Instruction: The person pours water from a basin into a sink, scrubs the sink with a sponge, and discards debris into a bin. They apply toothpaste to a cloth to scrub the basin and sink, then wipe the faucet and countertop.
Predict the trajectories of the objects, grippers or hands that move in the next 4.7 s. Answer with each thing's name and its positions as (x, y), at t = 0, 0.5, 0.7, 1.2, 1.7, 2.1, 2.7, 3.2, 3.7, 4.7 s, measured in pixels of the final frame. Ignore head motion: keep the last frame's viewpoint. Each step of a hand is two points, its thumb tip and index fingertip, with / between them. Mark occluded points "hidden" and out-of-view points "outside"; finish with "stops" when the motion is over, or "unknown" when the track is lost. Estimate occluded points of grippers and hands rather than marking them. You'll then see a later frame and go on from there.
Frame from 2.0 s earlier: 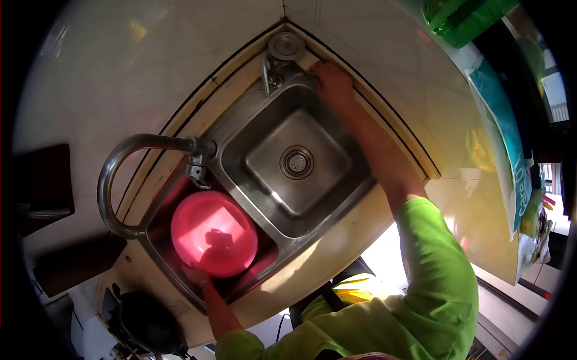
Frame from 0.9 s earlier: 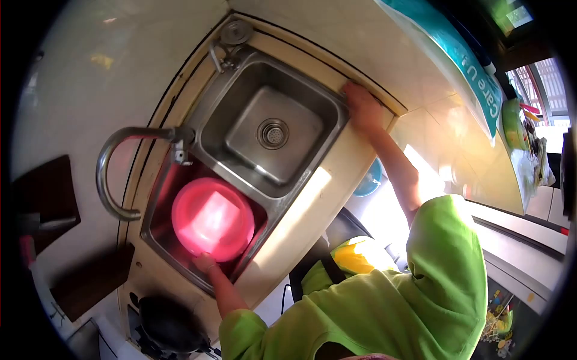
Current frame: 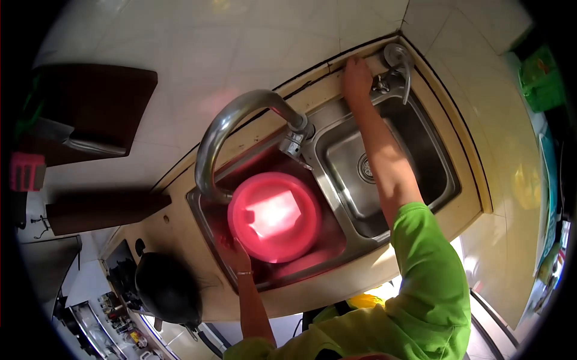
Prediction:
grey cleaning cloth: (350, 63) (341, 71) (366, 62) (337, 80) (306, 92) (271, 117) (227, 154) (184, 182) (184, 218) (262, 293)
left hand: (235, 238)/(218, 234) (243, 216)/(226, 208) (239, 217)/(222, 208) (232, 209)/(219, 199) (243, 160)/(239, 146) (288, 118)/(296, 112) (222, 158)/(223, 150) (187, 187)/(185, 181) (188, 223)/(184, 216) (270, 300)/(266, 293)
right hand: (347, 71)/(349, 66) (341, 82)/(341, 74) (356, 69)/(363, 66) (341, 89)/(343, 82) (302, 95)/(303, 94) (304, 73)/(296, 90) (367, 108)/(357, 112) (361, 131)/(353, 130) (359, 178)/(341, 176) (392, 238)/(376, 237)

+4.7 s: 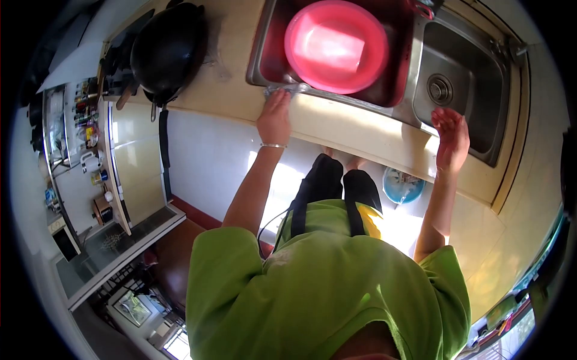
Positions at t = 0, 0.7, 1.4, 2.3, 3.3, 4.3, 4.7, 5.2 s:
grey cleaning cloth: (284, 89) (429, 101) (454, 66) (456, 66) outside outside outside outside
left hand: (285, 104)/(288, 93) (419, 98)/(425, 95) (423, 43)/(424, 42) (452, 51)/(455, 55) outside outside outside outside
right hand: (463, 120)/(448, 111) (457, 119)/(449, 114) (465, 70)/(463, 63) (469, 77)/(467, 77) unknown

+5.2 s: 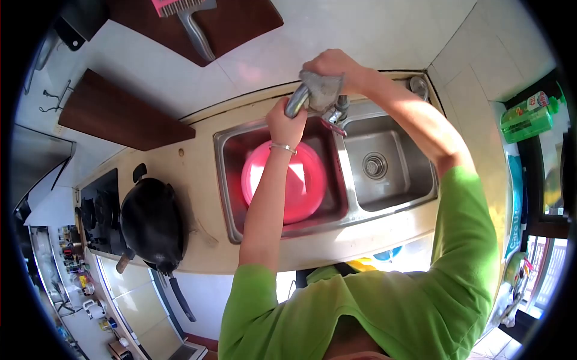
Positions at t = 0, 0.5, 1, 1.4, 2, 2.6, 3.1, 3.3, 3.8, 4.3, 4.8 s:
grey cleaning cloth: (322, 89) (316, 96) (343, 99) (346, 87) (304, 126) (305, 137) (295, 140) (303, 138) (300, 146) (316, 121) (334, 88)
left hand: (302, 106)/(295, 105) (309, 111)/(297, 112) (297, 114)/(291, 109) (301, 110)/(291, 114) (248, 123)/(270, 102) (251, 122)/(275, 100) (252, 125)/(274, 102) (254, 124)/(277, 101) (254, 113)/(276, 102) (281, 105)/(299, 103) (315, 114)/(303, 118)
right hand: (316, 88)/(316, 79) (326, 89)/(320, 79) (327, 97)/(327, 93) (325, 86)/(328, 81) (307, 108)/(306, 106) (308, 123)/(296, 120) (306, 127)/(300, 122) (305, 124)/(297, 126) (306, 123)/(303, 118) (313, 102)/(302, 95) (329, 81)/(329, 70)

